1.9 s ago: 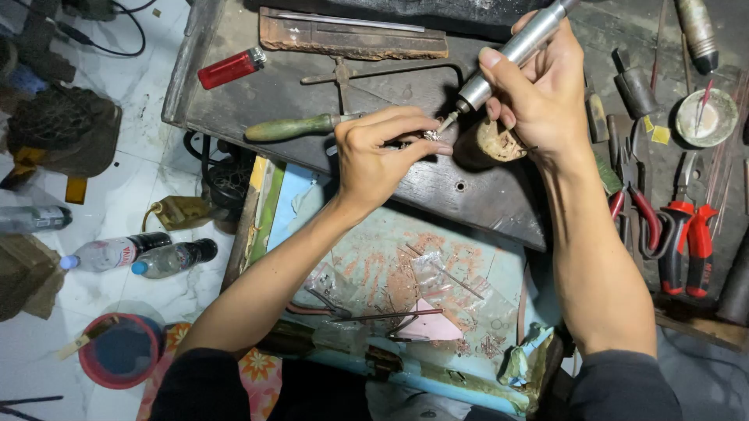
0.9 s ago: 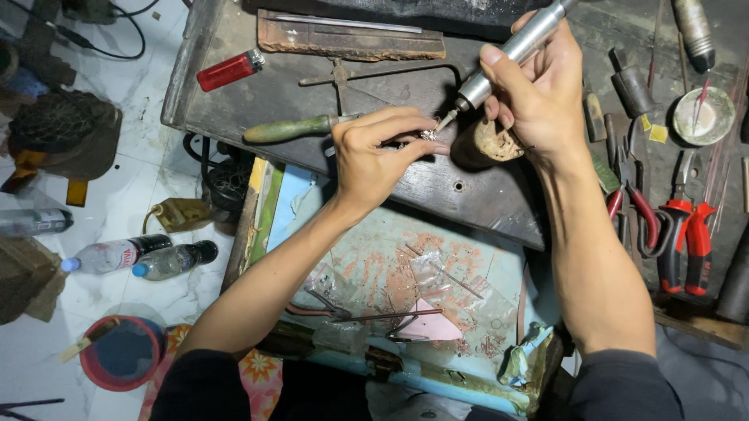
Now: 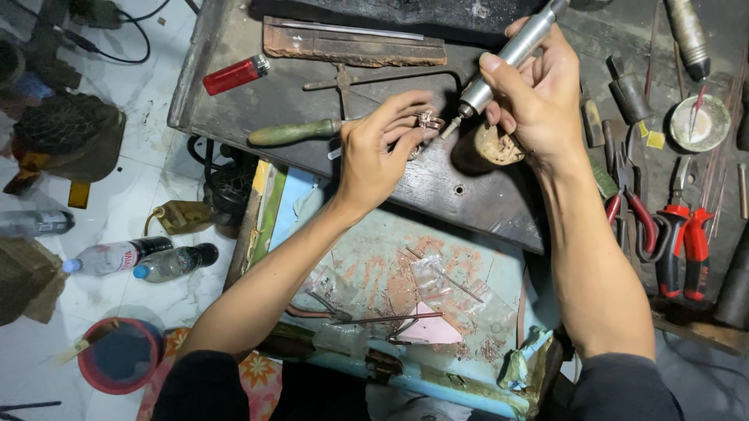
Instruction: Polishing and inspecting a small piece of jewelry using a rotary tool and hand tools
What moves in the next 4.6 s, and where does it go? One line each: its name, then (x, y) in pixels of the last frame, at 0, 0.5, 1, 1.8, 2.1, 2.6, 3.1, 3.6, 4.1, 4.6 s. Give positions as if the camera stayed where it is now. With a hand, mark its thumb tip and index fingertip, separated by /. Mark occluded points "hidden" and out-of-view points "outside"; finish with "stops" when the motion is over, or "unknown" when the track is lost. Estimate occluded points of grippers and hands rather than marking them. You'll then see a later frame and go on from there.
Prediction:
silver flower-shaped ring: (429, 120) (430, 120) (433, 128) (433, 129) (433, 131) (426, 122) (426, 117) (430, 132) stops
left hand: (426, 131)/(428, 100) (432, 127)/(435, 107) (434, 129)/(434, 118) (433, 130)/(434, 119) (432, 129)/(434, 118) (425, 125)/(434, 110) (431, 130)/(426, 101) (442, 143)/(440, 120) (451, 149)/(441, 128) (450, 147)/(440, 126)

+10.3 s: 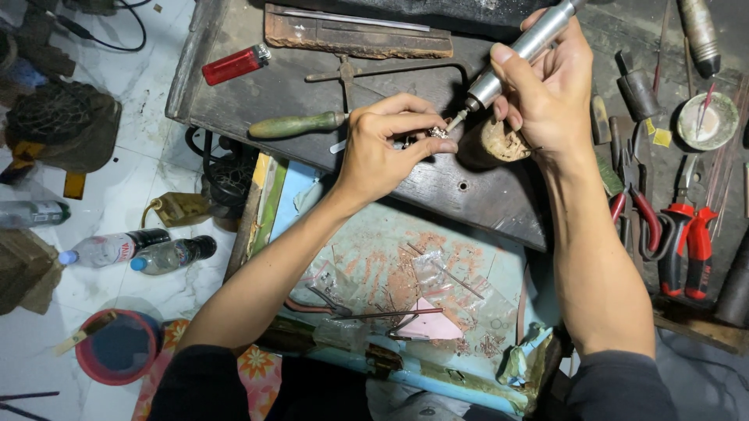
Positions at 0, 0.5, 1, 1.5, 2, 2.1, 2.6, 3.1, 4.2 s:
silver flower-shaped ring: (438, 132) (437, 133) (437, 131) (438, 131) (437, 132) (438, 132) (436, 133) (435, 117) (438, 129)
left hand: (455, 143)/(448, 123) (456, 143)/(448, 123) (456, 143)/(447, 122) (455, 141)/(447, 123) (453, 140)/(446, 125) (455, 141)/(447, 123) (455, 142)/(447, 124) (435, 124)/(441, 105) (440, 134)/(441, 123)

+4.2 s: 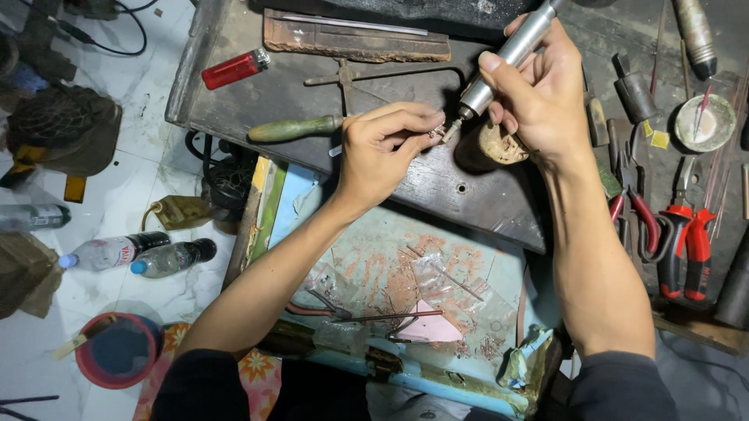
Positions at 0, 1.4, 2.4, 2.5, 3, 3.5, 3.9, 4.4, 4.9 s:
silver rotary tool handpiece: (509, 58) (509, 59) (512, 58) (510, 57) (545, 59) (569, 52) (575, 50) (586, 61) (586, 61)
silver flower-shaped ring: (437, 132) (436, 132) (426, 114) (426, 113) (420, 117) (421, 116) (419, 115) (417, 119) (420, 154)
left hand: (438, 137)/(439, 126) (438, 134)/(438, 124) (431, 128)/(425, 110) (429, 124)/(426, 105) (422, 128)/(428, 105) (425, 129)/(429, 103) (425, 132)/(429, 102) (429, 135)/(430, 105) (433, 163)/(435, 141)
right hand: (482, 54)/(508, 39) (482, 55)/(511, 38) (487, 53)/(512, 35) (490, 52)/(507, 32) (543, 54)/(510, 37) (569, 78)/(572, 51) (565, 86)/(600, 43) (625, 149)/(656, 131) (456, 223)/(459, 208)

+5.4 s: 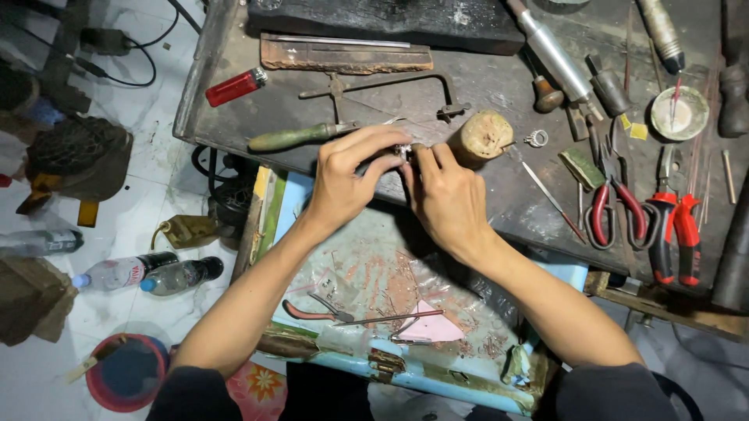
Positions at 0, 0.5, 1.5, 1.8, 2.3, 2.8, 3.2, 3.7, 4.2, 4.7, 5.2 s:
silver flower-shaped ring: (403, 150) (406, 164) (398, 169) (398, 170) (395, 165) (399, 167) (396, 171) (396, 184) (397, 186) (396, 185) (384, 171)
silver flower-shaped ring: (413, 163) (419, 169) (417, 172) (419, 171) (416, 167) (418, 168) (414, 175) (416, 187) (416, 187) (415, 185) (402, 170)
left hand: (404, 153)/(411, 139) (406, 172)/(406, 155) (408, 178)/(407, 152) (408, 178)/(402, 141) (405, 176)/(399, 140) (412, 182)/(402, 141) (419, 191)/(399, 133) (415, 192)/(399, 137) (413, 196)/(396, 141) (412, 192)/(399, 143) (405, 180)/(390, 135)
right hand: (406, 166)/(416, 153) (413, 183)/(421, 161) (418, 179)/(421, 162) (420, 179)/(425, 161) (424, 185)/(436, 138) (415, 208)/(437, 134) (404, 218)/(430, 138) (417, 210)/(436, 144) (420, 200)/(422, 151) (417, 199)/(418, 151) (436, 189)/(456, 140)

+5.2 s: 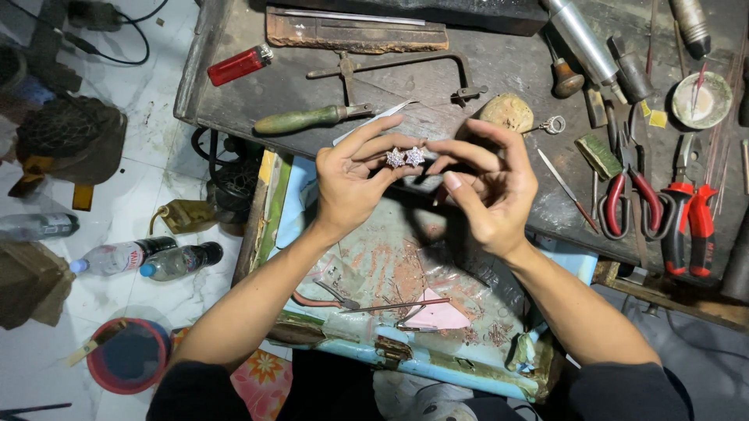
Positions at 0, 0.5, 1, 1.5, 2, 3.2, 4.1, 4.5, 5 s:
silver flower-shaped ring: (396, 158) (407, 172) (418, 186) (425, 192) (432, 184) (426, 194) (388, 149) (401, 149) (398, 144)
silver flower-shaped ring: (414, 157) (428, 174) (437, 187) (442, 194) (450, 187) (444, 196) (405, 152) (412, 156) (416, 151)
left hand: (417, 168)/(403, 119) (428, 178)/(419, 134) (434, 189)/(425, 147) (437, 200)/(429, 149) (437, 193)/(423, 133) (446, 211)/(427, 145) (410, 162)/(382, 95) (406, 161)/(424, 112) (414, 163)/(417, 104)
right hand: (450, 177)/(472, 125) (480, 196)/(468, 121) (507, 193)/(451, 116) (514, 181)/(441, 114) (535, 175)/(454, 104) (551, 156)/(446, 109) (554, 143)/(498, 120) (590, 157)/(549, 141) (589, 153)/(546, 138)

